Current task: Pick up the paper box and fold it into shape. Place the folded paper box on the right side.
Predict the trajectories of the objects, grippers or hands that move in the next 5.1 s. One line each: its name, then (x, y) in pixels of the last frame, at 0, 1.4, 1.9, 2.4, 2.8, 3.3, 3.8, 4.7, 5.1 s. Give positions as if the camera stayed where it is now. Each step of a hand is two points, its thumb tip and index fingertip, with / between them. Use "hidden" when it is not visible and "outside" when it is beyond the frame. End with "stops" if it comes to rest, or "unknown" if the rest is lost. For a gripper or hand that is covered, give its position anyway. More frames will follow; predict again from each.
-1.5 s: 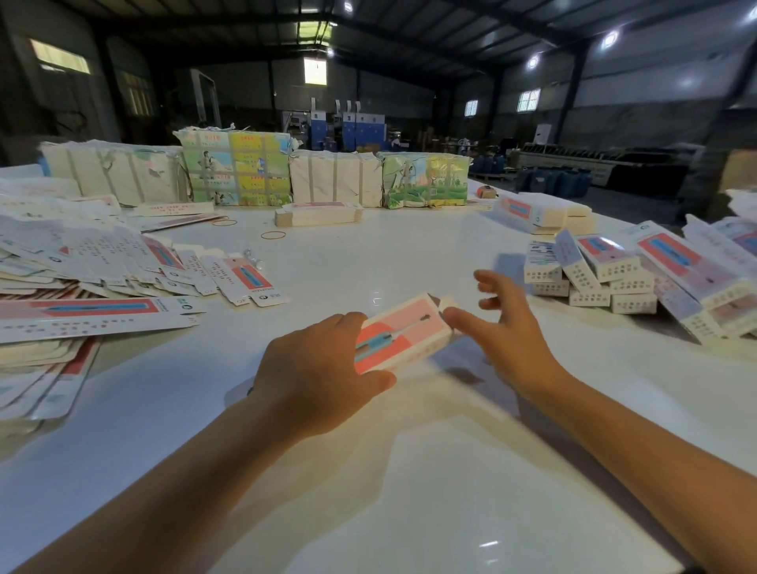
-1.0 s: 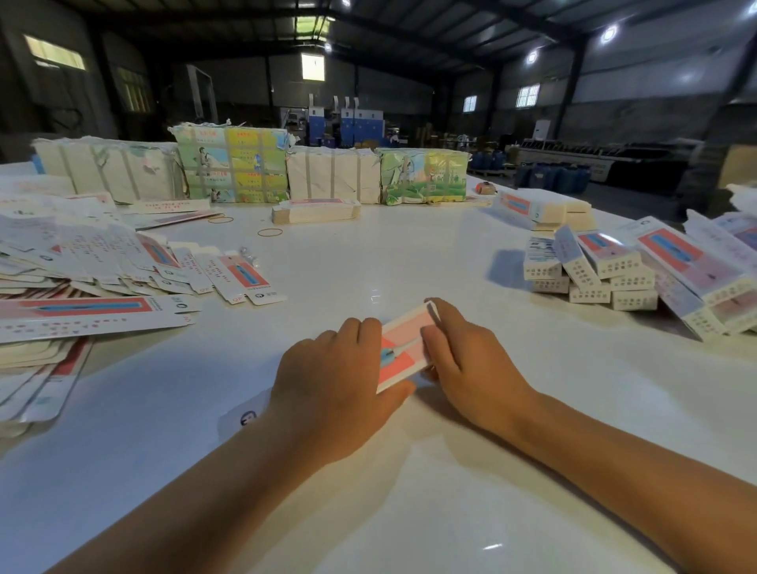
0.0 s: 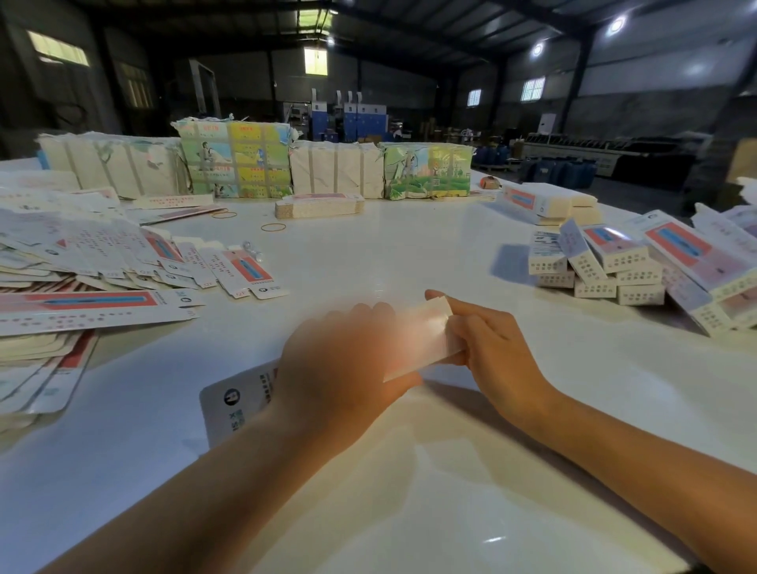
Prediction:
white and pink paper box: (388, 349) (364, 349) (577, 155) outside outside hidden hidden hidden hidden
white and pink paper box: (83, 309) (83, 309) (83, 309) (83, 309) (83, 309) (83, 309) (121, 317) (361, 341) (349, 303)
left hand: (405, 388)/(364, 327) (395, 375)/(354, 327) unknown
right hand: (449, 317)/(427, 316) (395, 361)/(408, 280) (556, 233)/(581, 208) outside (424, 318)/(417, 322) (412, 345)/(411, 364) (418, 351)/(413, 361) (441, 326)/(416, 318) (410, 326)/(399, 304)

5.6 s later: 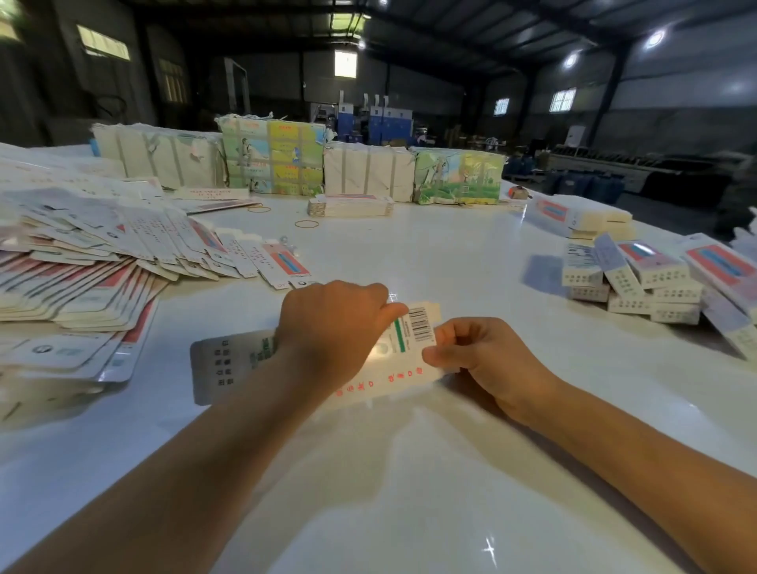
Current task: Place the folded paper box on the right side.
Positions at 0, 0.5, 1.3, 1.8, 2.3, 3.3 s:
white and pink paper box: (369, 359) (381, 344) (395, 328) (398, 345) (410, 335) (410, 334)
left hand: (406, 304)/(393, 289) (412, 345)/(402, 287) (403, 375)/(375, 308) (402, 394)/(386, 319) (407, 381)/(386, 308) (408, 369)/(392, 297)
right hand: (421, 359)/(431, 356) (434, 346)/(442, 342) (460, 311)/(456, 281) (458, 323)/(458, 337) (449, 317)/(446, 309) (472, 315)/(455, 292)

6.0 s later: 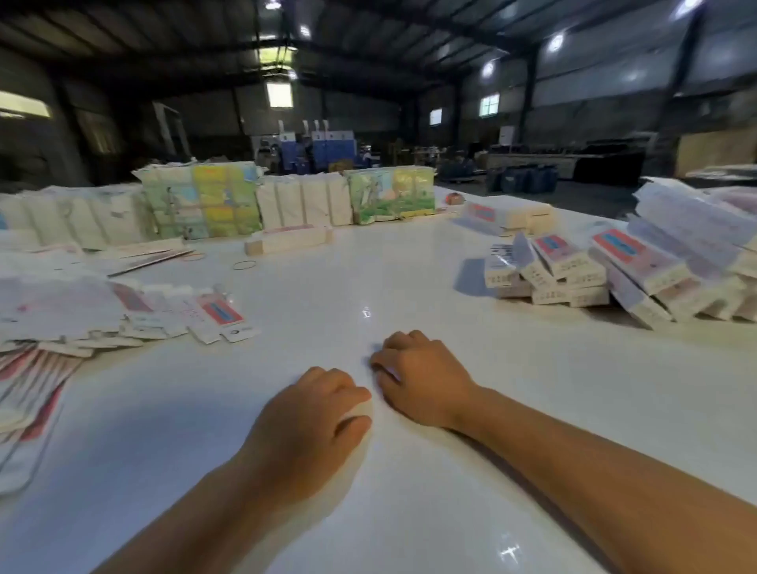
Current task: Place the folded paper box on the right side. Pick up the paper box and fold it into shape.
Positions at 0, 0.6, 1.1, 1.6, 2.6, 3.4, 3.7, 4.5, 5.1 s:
white and pink paper box: hidden hidden hidden hidden (343, 361) (327, 359) (331, 365) (339, 361) (339, 362)

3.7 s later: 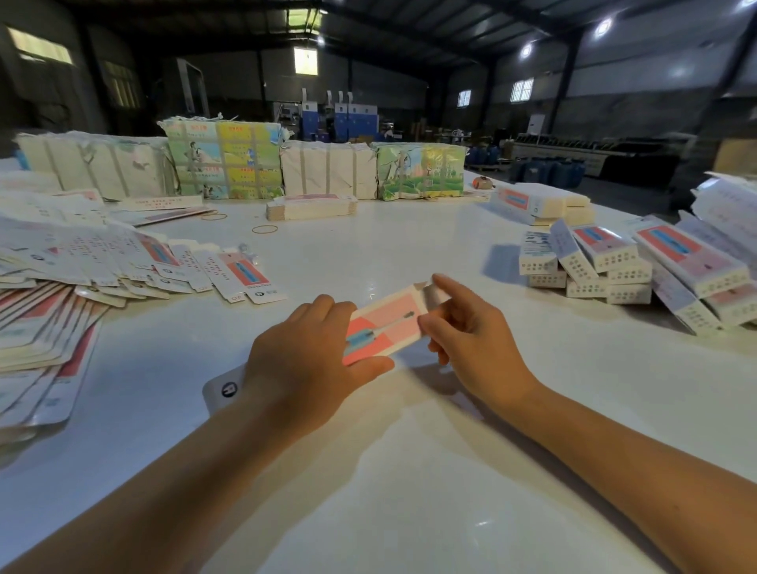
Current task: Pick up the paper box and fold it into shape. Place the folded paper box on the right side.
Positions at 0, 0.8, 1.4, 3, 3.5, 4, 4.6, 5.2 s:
white and pink paper box: (358, 336) (368, 333) (370, 333) (357, 336) (434, 216) outside hidden hidden
left hand: (391, 357)/(357, 302) (403, 346)/(363, 296) (403, 350)/(358, 317) (397, 347)/(347, 316) unknown
right hand: (421, 314)/(426, 271) (428, 293)/(411, 291) (439, 291)/(407, 305) (410, 343)/(419, 256) (480, 267)/(484, 220) outside (402, 343)/(392, 347) (414, 367)/(396, 371)

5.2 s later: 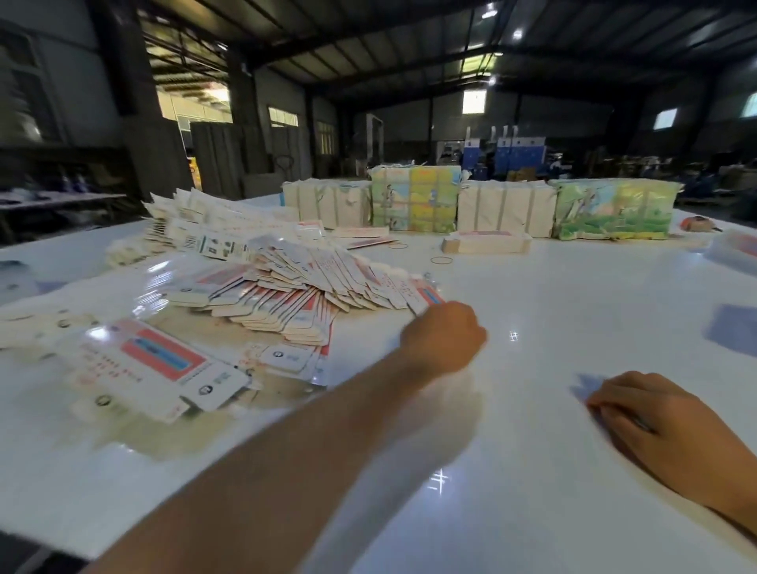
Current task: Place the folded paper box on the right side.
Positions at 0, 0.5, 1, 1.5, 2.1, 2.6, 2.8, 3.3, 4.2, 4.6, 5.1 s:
white and pink paper box: hidden (280, 264) (308, 231) (350, 183) (568, 388) (552, 365) (548, 363) (570, 377) (581, 388) (585, 395) (581, 389)
left hand: (475, 323)/(472, 330) (303, 260)/(275, 253) unknown
right hand: (612, 427)/(593, 424) (591, 386)/(583, 405) (597, 404)/(582, 405) (593, 395)/(577, 396) (657, 365)/(645, 376) (668, 354)/(653, 351) (650, 369)/(636, 350) (640, 371)/(642, 333) (649, 373)/(621, 358) (622, 382)/(611, 374) (649, 360)/(608, 369)

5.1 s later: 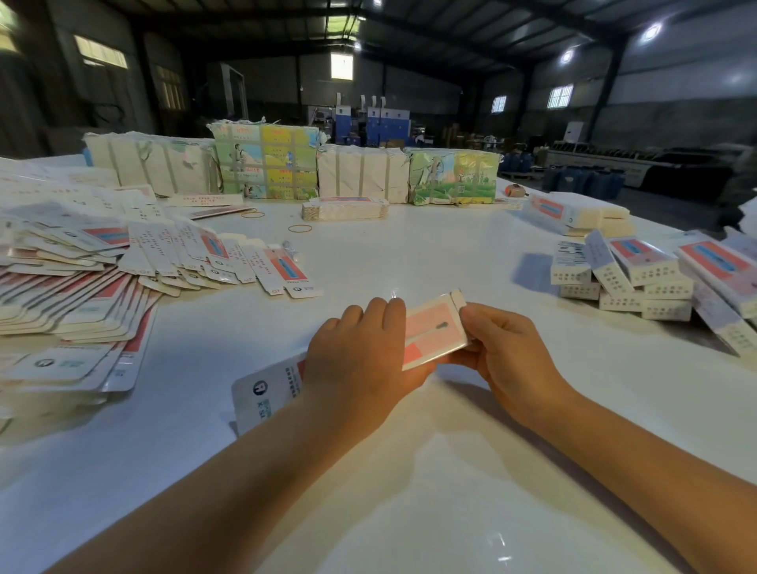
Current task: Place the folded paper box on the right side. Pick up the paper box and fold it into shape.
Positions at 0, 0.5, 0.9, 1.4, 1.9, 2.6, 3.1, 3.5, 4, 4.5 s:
white and pink paper box: (408, 340) (409, 345) (399, 334) (390, 358) (478, 218) hidden hidden hidden hidden hidden
left hand: (429, 367)/(389, 316) (422, 377)/(385, 325) (418, 356)/(378, 311) (409, 403)/(385, 340) (437, 387)/(433, 355) (438, 381)/(441, 368) unknown
right hand: (460, 305)/(427, 318) (463, 324)/(446, 348) (426, 348)/(440, 280) (424, 376)/(418, 298) (523, 255)/(531, 216) (647, 221)/(688, 208) unknown

